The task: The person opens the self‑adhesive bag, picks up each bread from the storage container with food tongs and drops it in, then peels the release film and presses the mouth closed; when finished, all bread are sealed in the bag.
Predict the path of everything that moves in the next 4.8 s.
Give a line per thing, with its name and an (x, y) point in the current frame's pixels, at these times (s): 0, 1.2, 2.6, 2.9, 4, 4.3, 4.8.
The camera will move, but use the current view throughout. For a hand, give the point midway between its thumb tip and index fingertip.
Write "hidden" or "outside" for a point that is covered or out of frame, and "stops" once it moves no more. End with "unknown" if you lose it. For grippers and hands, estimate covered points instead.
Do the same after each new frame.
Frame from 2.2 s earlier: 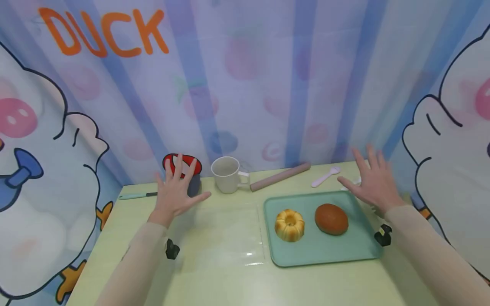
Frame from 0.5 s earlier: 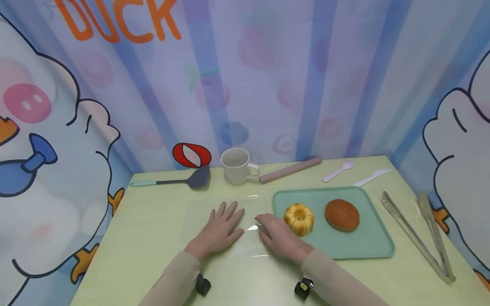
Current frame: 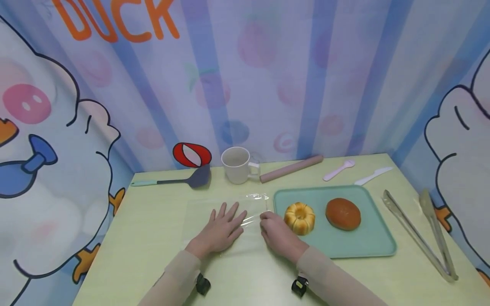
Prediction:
left hand: (245, 215) (242, 211) (235, 207) stops
right hand: (260, 224) (258, 224) (258, 216) (281, 209) (400, 212) (413, 225) (416, 227)

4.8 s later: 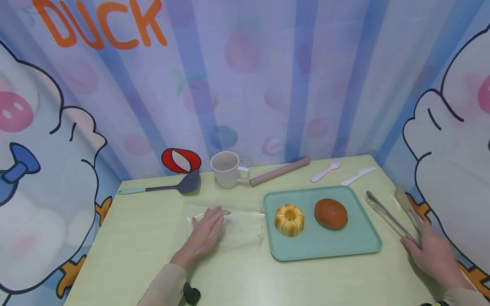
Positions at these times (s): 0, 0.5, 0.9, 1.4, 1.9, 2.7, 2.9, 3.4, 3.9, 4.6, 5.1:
metal food tongs: (407, 226) (410, 216) (401, 210) (377, 220) (368, 227) (366, 227) (366, 225) (359, 214) (327, 207) (291, 213) (282, 215)
brown oval bun: (331, 214) (331, 214) (331, 214) (331, 214) (331, 214) (331, 214) (330, 212) (323, 199) (291, 197) (257, 213) (251, 218)
right hand: (400, 223) (402, 214) (394, 208) (374, 216) (363, 222) (363, 224) (363, 224) (357, 214) (328, 207) (295, 209) (284, 210)

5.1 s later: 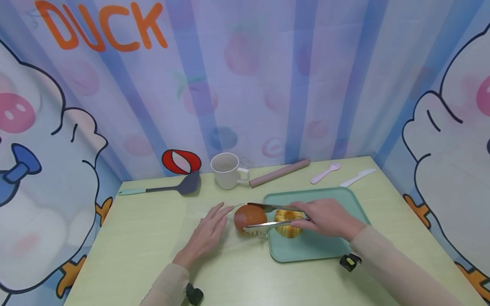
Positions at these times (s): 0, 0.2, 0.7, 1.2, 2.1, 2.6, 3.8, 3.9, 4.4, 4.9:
metal food tongs: (281, 216) (277, 217) (264, 218) (258, 220) (251, 221) (256, 221) (302, 214) (306, 215) (320, 223) (323, 226)
brown oval bun: (250, 219) (246, 221) (236, 222) (232, 224) (228, 222) (226, 225) (225, 229) stops
right hand: (284, 211) (280, 212) (267, 214) (262, 216) (255, 219) (261, 219) (304, 213) (309, 213) (322, 220) (326, 224)

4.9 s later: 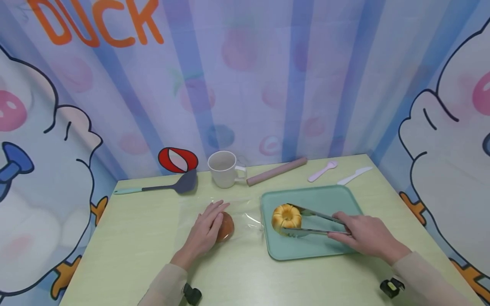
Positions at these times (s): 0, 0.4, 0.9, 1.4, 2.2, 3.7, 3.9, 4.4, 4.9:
metal food tongs: (320, 224) (317, 218) (302, 214) (291, 211) (284, 213) (285, 217) (296, 213) (332, 202) (366, 203)
yellow fluted ring bread: (286, 219) (284, 214) (268, 213) (259, 215) (250, 216) (248, 220) stops
right hand: (323, 222) (321, 216) (308, 212) (297, 208) (289, 210) (287, 213) (297, 209) (333, 202) (366, 204)

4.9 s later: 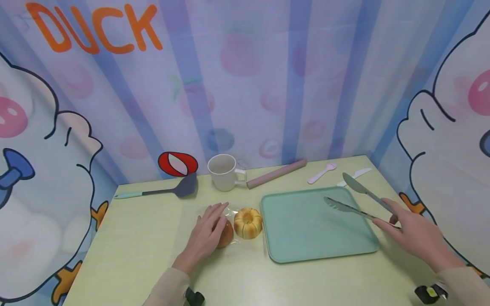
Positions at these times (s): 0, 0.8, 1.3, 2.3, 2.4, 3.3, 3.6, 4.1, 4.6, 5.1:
clear plastic self-adhesive bag: (220, 229) (222, 231) (221, 231) (221, 233) (221, 233) (221, 233) (221, 232) (232, 234) (245, 227) (248, 223)
metal food tongs: (366, 204) (398, 214) (401, 224) (405, 230) stops
brown oval bun: (222, 233) (222, 233) (222, 233) (222, 233) (222, 233) (222, 233) (222, 233) (230, 238) (244, 234) (250, 235)
yellow fluted ring bread: (248, 223) (248, 223) (248, 223) (248, 223) (248, 223) (248, 223) (248, 223) (250, 216) (250, 205) (247, 202)
left hand: (228, 205) (224, 199) (223, 197) (248, 193) (251, 194) (260, 200) (258, 199) (249, 186) (237, 186) (228, 193)
right hand: (366, 205) (396, 217) (396, 225) (323, 210) (310, 214) (254, 239) (251, 240) (261, 230) (272, 212) (274, 198)

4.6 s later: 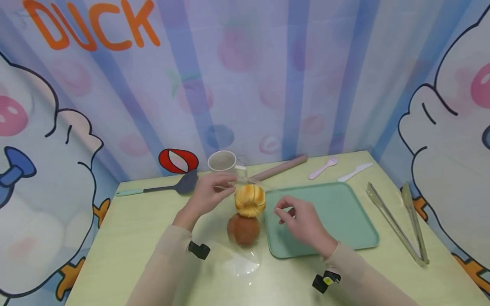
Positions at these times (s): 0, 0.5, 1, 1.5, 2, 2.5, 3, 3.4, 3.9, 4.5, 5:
clear plastic self-adhesive bag: (245, 223) (248, 219) (249, 213) (246, 208) (245, 210) (237, 209) (234, 211) (233, 215) (233, 215) (234, 217) (239, 220)
brown oval bun: (243, 229) (248, 230) (251, 232) (254, 224) (252, 226) (244, 225) (242, 231) (242, 235) (240, 236) (242, 238) (241, 240)
yellow fluted ring bread: (250, 201) (247, 198) (246, 207) (237, 205) (234, 212) (229, 212) (225, 214) (224, 219) (222, 219) (224, 216) (234, 216)
left hand: (237, 183) (228, 189) (219, 188) (218, 187) (221, 185) (215, 186) (209, 186) (210, 188) (206, 188) (202, 178) (244, 179)
right hand: (272, 207) (274, 194) (270, 184) (267, 180) (266, 183) (267, 187) (265, 171) (258, 183) (252, 179) (250, 178) (248, 177)

